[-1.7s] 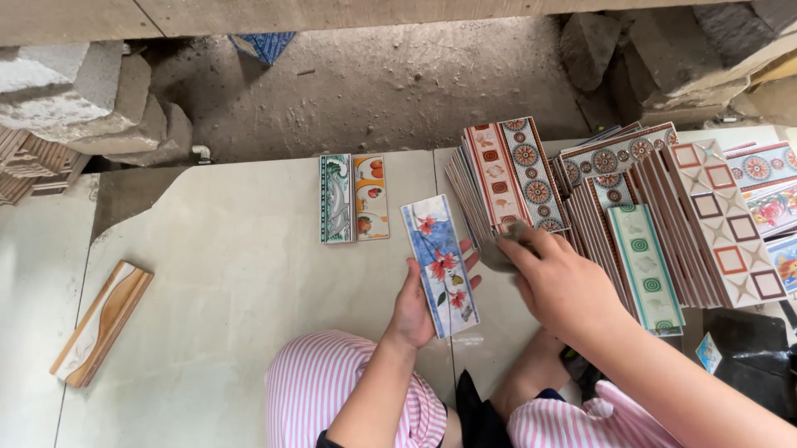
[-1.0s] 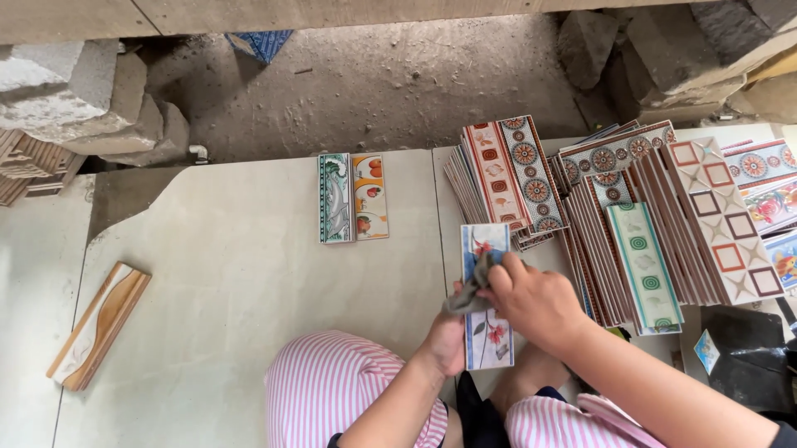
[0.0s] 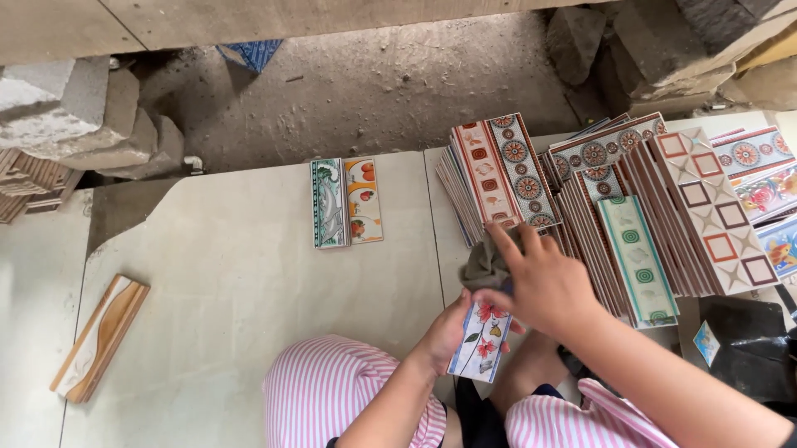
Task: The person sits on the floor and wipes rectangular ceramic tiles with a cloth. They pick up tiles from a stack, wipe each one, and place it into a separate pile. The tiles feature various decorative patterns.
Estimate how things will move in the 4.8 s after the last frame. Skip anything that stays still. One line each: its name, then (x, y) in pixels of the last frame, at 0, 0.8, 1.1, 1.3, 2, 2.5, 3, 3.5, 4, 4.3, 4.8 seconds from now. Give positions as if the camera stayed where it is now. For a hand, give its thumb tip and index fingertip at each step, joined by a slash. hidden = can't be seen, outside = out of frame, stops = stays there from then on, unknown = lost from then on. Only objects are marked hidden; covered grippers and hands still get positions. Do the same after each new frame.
blue tile with red flowers: (488, 317) (496, 316) (488, 317) (500, 325) (488, 318) (488, 305) (479, 305) (481, 301) (508, 325) (503, 286) (492, 273)
grey wiping cloth: (488, 264) (554, 215) (491, 271) (495, 248) (503, 255) (574, 220) (497, 259) (564, 216) (520, 235) (541, 252) (528, 273)
left hand: (466, 288)/(508, 307) (469, 295)/(524, 299) (471, 300)/(516, 312) (477, 295)/(527, 310) (464, 296)/(512, 300) (460, 287)/(516, 284) (454, 284)/(506, 285) (451, 283)/(504, 276) (483, 295)/(526, 304) (494, 307)/(499, 267) (489, 303)/(492, 267)
right hand: (471, 297)/(491, 222) (571, 213)/(560, 230) (497, 288)/(515, 258) (501, 258)/(522, 256) (504, 269)/(515, 257) (614, 205)/(581, 219) (497, 281)/(510, 233) (552, 231)/(564, 210) (507, 252)/(539, 201) (544, 228)/(539, 240) (536, 268)/(531, 277)

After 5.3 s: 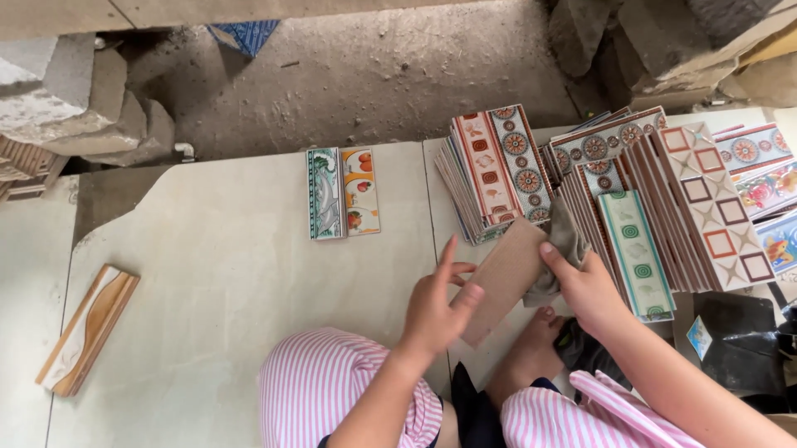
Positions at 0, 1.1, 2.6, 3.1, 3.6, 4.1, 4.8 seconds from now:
blue tile with red flowers: (499, 281) (476, 294) (480, 281) (492, 284) (496, 294) (477, 284) (487, 292)
grey wiping cloth: (560, 249) (489, 254) (531, 227) (505, 244) (518, 222) (486, 298) (509, 277)
left hand: (481, 286)/(454, 236) (444, 285)/(500, 311) (453, 280)/(489, 271) (463, 287)/(497, 291) (470, 292)/(502, 301) (451, 282)/(481, 285) (463, 290)/(495, 301)
right hand: (545, 247)/(540, 247) (500, 282)/(482, 266) (528, 254)/(528, 234) (513, 279)/(508, 258) (522, 258)/(518, 240) (492, 321)/(488, 299) (507, 307)/(508, 288)

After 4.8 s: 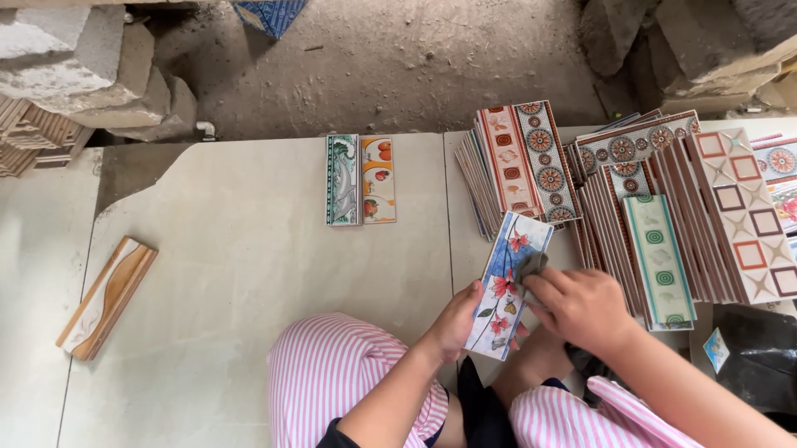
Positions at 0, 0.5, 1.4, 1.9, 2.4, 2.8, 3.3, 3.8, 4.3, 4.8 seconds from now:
blue tile with red flowers: (506, 285) (508, 284) (515, 289) (505, 279) (500, 278) (471, 257) (458, 239) (376, 173) (340, 182) (336, 178)
grey wiping cloth: (529, 271) (498, 317) (530, 235) (487, 287) (481, 305) (486, 332) (504, 316) (422, 245) (367, 248) (360, 231)
left hand: (481, 282)/(513, 294) (479, 277)/(505, 281) (467, 275)/(522, 280) (463, 272)/(507, 285) (456, 262)/(496, 269) (443, 253)/(486, 258) (433, 246)/(450, 236) (355, 215)/(370, 200) (316, 229)/(315, 219) (322, 224)/(313, 218)
right hand: (525, 301)/(527, 282) (510, 346)/(502, 332) (525, 276)/(522, 248) (498, 321)/(484, 310) (495, 332)/(481, 323) (502, 347)/(483, 342) (474, 305)/(478, 312) (391, 219)/(399, 231) (347, 217)/(356, 215) (347, 216)/(362, 215)

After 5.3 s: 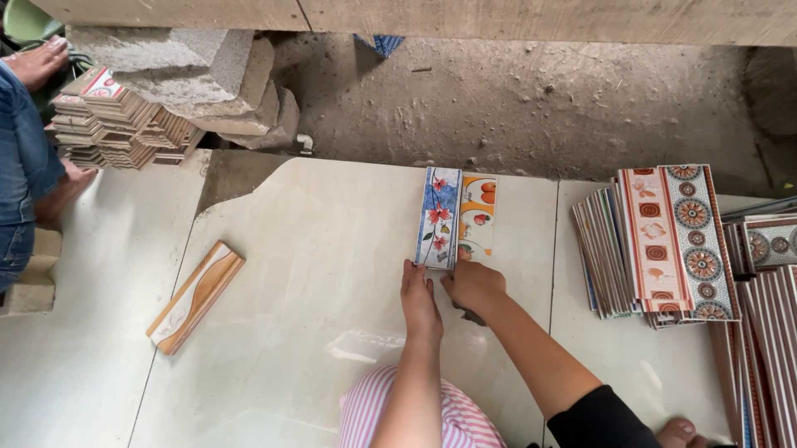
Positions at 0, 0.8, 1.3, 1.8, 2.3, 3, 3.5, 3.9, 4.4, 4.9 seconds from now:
grey wiping cloth: (468, 309) (772, 416) (724, 414) (680, 411) (641, 409) hidden hidden hidden hidden hidden
white tile with green spirals: outside outside outside outside (607, 365) (633, 407) (642, 425) (645, 436) (653, 438) (639, 415)
left hand: (421, 265)/(404, 261) (521, 315)/(500, 274) (640, 414)/(653, 389) (636, 409)/(648, 401) (562, 354)/(606, 349) (600, 379)/(647, 395) (595, 383)/(650, 390) (606, 390)/(690, 435) (606, 388)/(661, 400) (590, 369)/(659, 390)
right hand: (441, 277)/(457, 280) (692, 372)/(711, 367) outside outside (616, 424)/(644, 360) (616, 439)/(629, 439) outside (678, 396)/(685, 392) (647, 413)/(653, 406) (640, 390)/(648, 387)

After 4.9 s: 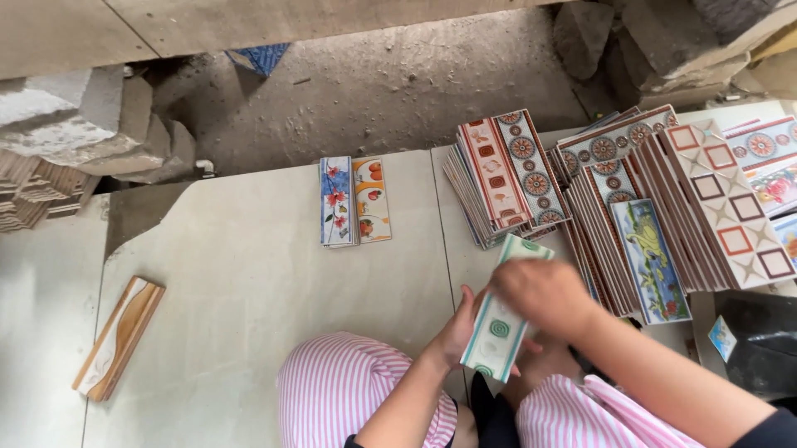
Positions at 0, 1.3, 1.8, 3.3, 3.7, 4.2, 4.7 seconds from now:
grey wiping cloth: hidden (554, 233) (549, 229) (528, 264) (595, 253) (474, 250) (514, 349)
white tile with green spirals: (507, 309) (474, 280) (482, 285) (528, 323) (516, 315) (484, 285) (389, 245)
left hand: (466, 285)/(520, 286) (444, 270)/(495, 261) (454, 273)/(504, 268) (507, 301)/(558, 317) (485, 301)/(543, 309) (449, 275)/(484, 266) (353, 245)/(374, 221)
right hand: (498, 287)/(501, 282) (580, 226)/(570, 216) (609, 219)/(586, 217) (536, 229)/(554, 265) (613, 192)/(603, 216) (492, 293)/(491, 290) (478, 308)/(478, 306)

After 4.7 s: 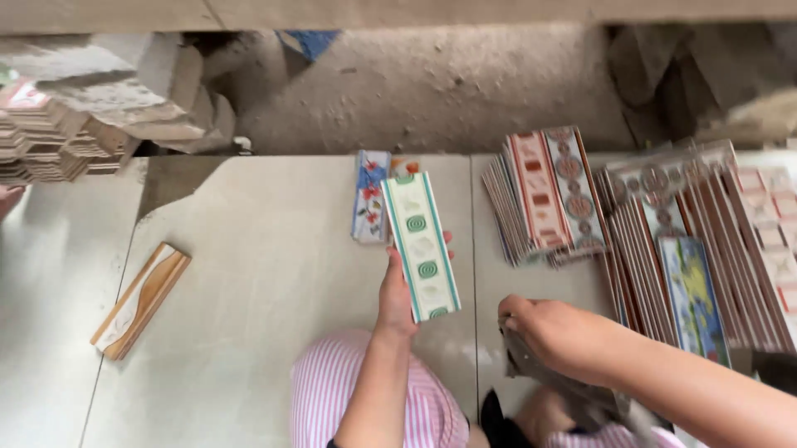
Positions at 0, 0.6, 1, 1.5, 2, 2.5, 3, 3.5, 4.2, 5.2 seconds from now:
grey wiping cloth: (548, 373) (400, 290) (387, 278) (376, 265) (380, 268) (400, 265) (657, 314) (630, 309) (642, 319) (492, 218)
white tile with green spirals: (421, 246) (376, 207) (369, 198) stops
blue tile with yellow swan: (694, 299) (694, 299) (694, 299) (694, 299) (694, 299) (694, 299) (694, 299) (694, 299) (676, 283) (498, 314)
left hand: (390, 243)/(412, 221) (343, 221)/(350, 216) (353, 227)/(341, 224) (349, 234)/(336, 231) (356, 229)/(335, 225) (364, 245)/(333, 234) (636, 306)/(633, 270) (640, 312)/(645, 313) (633, 321)/(636, 320) (458, 280)/(512, 274)
right hand: (514, 325)/(513, 323) (377, 243)/(378, 246) (363, 232)/(372, 239) (381, 243)/(395, 235) (387, 247)/(386, 239) (397, 266)/(406, 248) (697, 268)/(672, 247) (659, 296)/(683, 276) (642, 313)/(708, 301) (524, 242)/(500, 203)

